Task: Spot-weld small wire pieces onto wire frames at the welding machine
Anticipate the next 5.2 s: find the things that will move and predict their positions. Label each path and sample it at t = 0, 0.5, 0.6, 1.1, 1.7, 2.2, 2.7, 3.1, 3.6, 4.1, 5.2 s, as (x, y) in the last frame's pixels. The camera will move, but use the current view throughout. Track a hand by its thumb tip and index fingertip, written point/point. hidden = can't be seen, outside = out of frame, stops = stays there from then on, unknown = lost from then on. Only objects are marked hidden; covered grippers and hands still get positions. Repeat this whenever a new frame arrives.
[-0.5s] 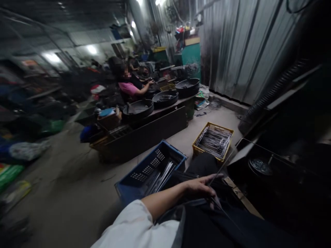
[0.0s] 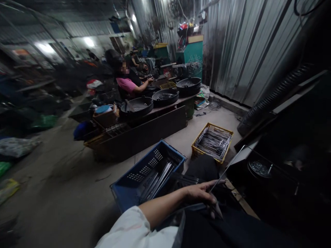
rectangular wire frame: (254, 189) (276, 210) (274, 208) (275, 198) (275, 195) (279, 192) (280, 187) (281, 185) (297, 163) (304, 143) (302, 140)
straight wire piece: hidden hidden outside (292, 227) (285, 199) (290, 196) (290, 192) (291, 192) (300, 169) (308, 148) (306, 148)
left hand: (216, 204)/(225, 183) (220, 198)/(222, 178) (220, 200)/(222, 179) (226, 196)/(227, 176) (230, 193)/(230, 173) (233, 189)/(230, 171) (235, 185)/(234, 168) (236, 184)/(233, 167) (250, 163)/(248, 149) (262, 148)/(260, 136) (262, 144)/(260, 133)

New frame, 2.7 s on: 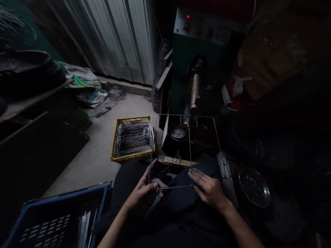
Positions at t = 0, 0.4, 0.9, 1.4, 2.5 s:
rectangular wire frame: (185, 150) (184, 149) (185, 126) (183, 108) (182, 106)
straight wire piece: (190, 149) (190, 150) (188, 129) (186, 111) (186, 110)
left hand: (157, 183)/(154, 161) (158, 181)/(153, 161) (160, 150)/(157, 134) (163, 127)/(159, 116) (163, 124)/(159, 113)
right hand: (196, 185)/(188, 173) (196, 183)/(188, 171) (192, 152)/(191, 144) (196, 128)/(195, 126) (210, 119)/(210, 120)

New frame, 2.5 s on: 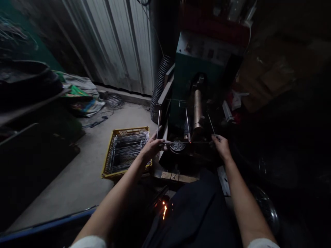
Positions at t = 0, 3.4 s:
left hand: (164, 140)/(160, 127) outside

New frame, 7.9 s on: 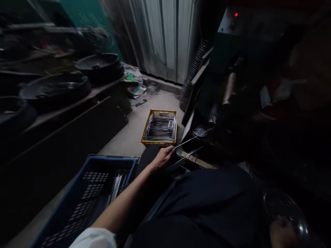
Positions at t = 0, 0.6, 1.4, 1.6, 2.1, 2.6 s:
rectangular wire frame: (192, 145) (197, 144) (195, 139) (195, 138) (197, 133) (198, 131)
left hand: (175, 150)/(174, 155) (182, 151)/(178, 156) (179, 149)/(177, 154) (178, 148)/(176, 153) (179, 144)/(177, 149) (181, 140)/(177, 145)
right hand: (273, 207)/(274, 207) (267, 177)/(266, 178) (210, 132)/(211, 135) (210, 130)/(212, 133) (213, 127)/(214, 129) (214, 124)/(215, 126)

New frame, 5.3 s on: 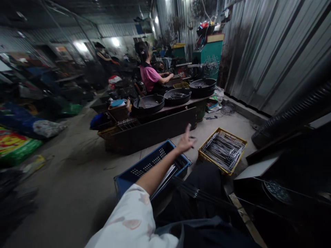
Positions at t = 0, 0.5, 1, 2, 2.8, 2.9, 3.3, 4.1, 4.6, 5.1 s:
rectangular wire frame: hidden hidden (298, 200) outside outside outside outside outside (233, 150) (224, 137)
left hand: (197, 139)/(189, 124) (184, 108)/(178, 99) (254, 184)/(262, 173) (294, 203)/(286, 206) (303, 202)/(298, 206) (303, 201)/(298, 205) (306, 200)/(300, 204) (324, 199)/(314, 201) (232, 156)/(229, 157) (211, 134)/(212, 137)

